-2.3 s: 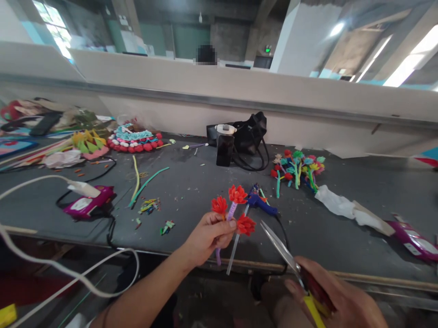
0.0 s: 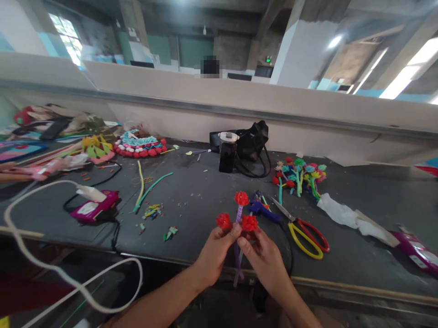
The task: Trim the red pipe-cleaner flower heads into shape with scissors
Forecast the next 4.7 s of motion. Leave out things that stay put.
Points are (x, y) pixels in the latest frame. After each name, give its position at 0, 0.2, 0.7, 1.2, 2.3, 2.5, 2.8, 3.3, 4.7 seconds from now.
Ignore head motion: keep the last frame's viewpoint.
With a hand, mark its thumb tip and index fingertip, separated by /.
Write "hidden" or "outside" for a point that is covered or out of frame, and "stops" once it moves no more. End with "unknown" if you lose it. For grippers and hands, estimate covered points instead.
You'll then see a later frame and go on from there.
red flower sprig with purple stem: (238, 220) (237, 218) (228, 219) (233, 216) (251, 190) (250, 190) (252, 190) (286, 178) (282, 191)
red flower sprig with green stem: (281, 186) (281, 186) (281, 186) (281, 186) (281, 186) (281, 186) (285, 182) (313, 195) (247, 249)
left hand: (242, 225)/(248, 234) (241, 224)/(245, 225) (237, 220)/(242, 224) (235, 217)/(235, 209) (265, 191)/(270, 199) (263, 188)/(267, 196) (266, 195)/(263, 200) (302, 185)/(298, 179) (253, 242)/(254, 244)
right hand: (241, 239)/(237, 229) (237, 239)/(233, 230) (229, 235)/(226, 245) (234, 238)/(231, 249) (270, 203)/(269, 208) (279, 189)/(282, 187) (282, 187)/(283, 185) (309, 208)/(310, 214) (253, 245)/(254, 241)

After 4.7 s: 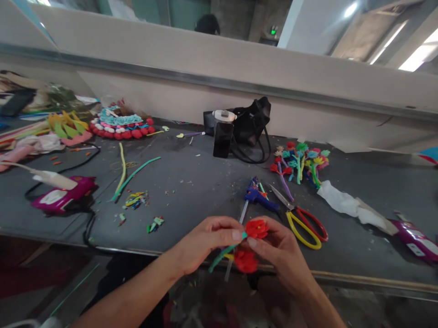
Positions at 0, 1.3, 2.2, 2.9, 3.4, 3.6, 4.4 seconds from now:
scissors with yellow and red handles: (296, 215) (298, 220) (321, 304) (322, 304) (322, 304) (326, 296) (264, 268)
red flower sprig with green stem: (240, 244) (226, 229) (227, 233) (230, 240) stops
left hand: (247, 238)/(248, 239) (235, 224)/(239, 221) (238, 237)/(250, 228) (239, 244)/(254, 239) (239, 245)/(252, 240) (244, 237)/(249, 240) (237, 227)/(236, 226)
right hand: (247, 240)/(248, 235) (305, 232)/(305, 221) outside/(306, 289) (317, 327)/(302, 288) (318, 327)/(305, 291) (316, 312)/(312, 279) (253, 275)/(266, 255)

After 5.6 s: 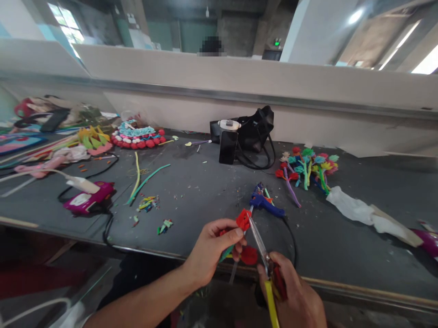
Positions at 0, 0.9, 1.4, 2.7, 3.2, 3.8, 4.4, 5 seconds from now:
scissors with yellow and red handles: (268, 272) (266, 269) (268, 269) (269, 265) (267, 263) (266, 262) (263, 257) (259, 257)
red flower sprig with green stem: (237, 240) (239, 240) (239, 242) (232, 235) (232, 233) (232, 233) (231, 231) (235, 230)
left hand: (247, 232)/(244, 237) (250, 233)/(246, 238) (250, 234)/(245, 238) (241, 226)/(237, 228) (240, 225)/(235, 226) (240, 226)/(237, 227) (240, 225)/(238, 226) (244, 226)/(241, 226)
right hand: (262, 271)/(267, 256) (260, 272)/(266, 256) (265, 272)/(265, 258) (267, 267)/(270, 253) (265, 266)/(267, 254) (265, 266)/(266, 253) (262, 262)/(263, 249) (271, 265)/(260, 248)

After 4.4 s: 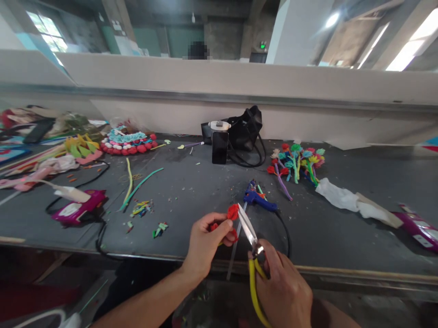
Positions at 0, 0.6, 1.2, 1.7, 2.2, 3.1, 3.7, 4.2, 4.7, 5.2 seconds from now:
scissors with yellow and red handles: (258, 251) (255, 252) (260, 243) (256, 260) (261, 265) (255, 266) (256, 265) (259, 268) (262, 261) (260, 262)
red flower sprig with green stem: (226, 228) (229, 227) (224, 227) (218, 227) (222, 230) (224, 226) (226, 227) (227, 227) (226, 233) (227, 238)
left hand: (233, 222)/(232, 222) (237, 222)/(235, 223) (230, 211)/(228, 214) (225, 210)/(226, 217) (228, 214)/(230, 222) (228, 214)/(230, 222) (231, 217)/(233, 225) (232, 218)/(234, 226) (231, 217)/(231, 225) (233, 220)/(234, 227)
right hand: (258, 256)/(258, 244) (266, 258)/(255, 243) (255, 245)/(254, 243) (250, 260)/(249, 253) (253, 261)/(251, 256) (244, 266)/(243, 260) (245, 264)/(244, 260) (246, 262)/(245, 268) (253, 258)/(256, 252) (257, 269)/(254, 251)

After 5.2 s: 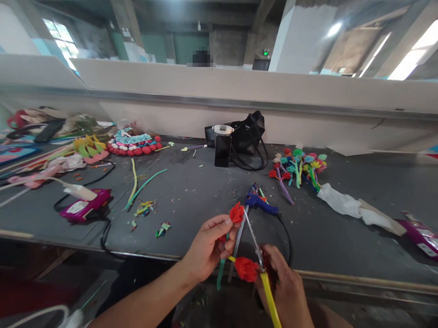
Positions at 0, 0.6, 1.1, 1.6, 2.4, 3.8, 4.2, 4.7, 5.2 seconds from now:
scissors with yellow and red handles: (261, 265) (262, 267) (262, 267) (263, 267) (258, 260) (266, 252) (267, 255) (270, 257) (271, 260)
right hand: (258, 272)/(256, 254) (254, 269)/(250, 258) (255, 274)/(250, 255) (256, 275)/(250, 260) (249, 260)/(243, 255) (271, 258)/(267, 236) (272, 259)/(265, 239) (260, 255)/(262, 244) (255, 258)/(254, 249)

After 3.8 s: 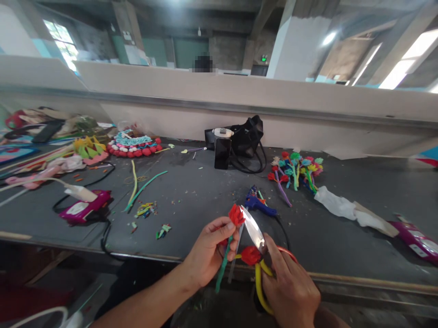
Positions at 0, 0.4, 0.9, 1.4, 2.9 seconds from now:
scissors with yellow and red handles: (266, 253) (266, 256) (269, 258) (270, 261) (263, 275)
red flower sprig with green stem: (231, 240) (233, 241) (230, 241) (228, 241) (232, 252)
left hand: (238, 226)/(236, 228) (240, 228)/(237, 231) (236, 225)/(236, 233) (239, 224)/(240, 232) (243, 235)/(245, 245)
right hand: (270, 259)/(267, 237) (271, 260)/(265, 240) (260, 256)/(262, 245) (255, 259)/(254, 250) (256, 269)/(254, 257)

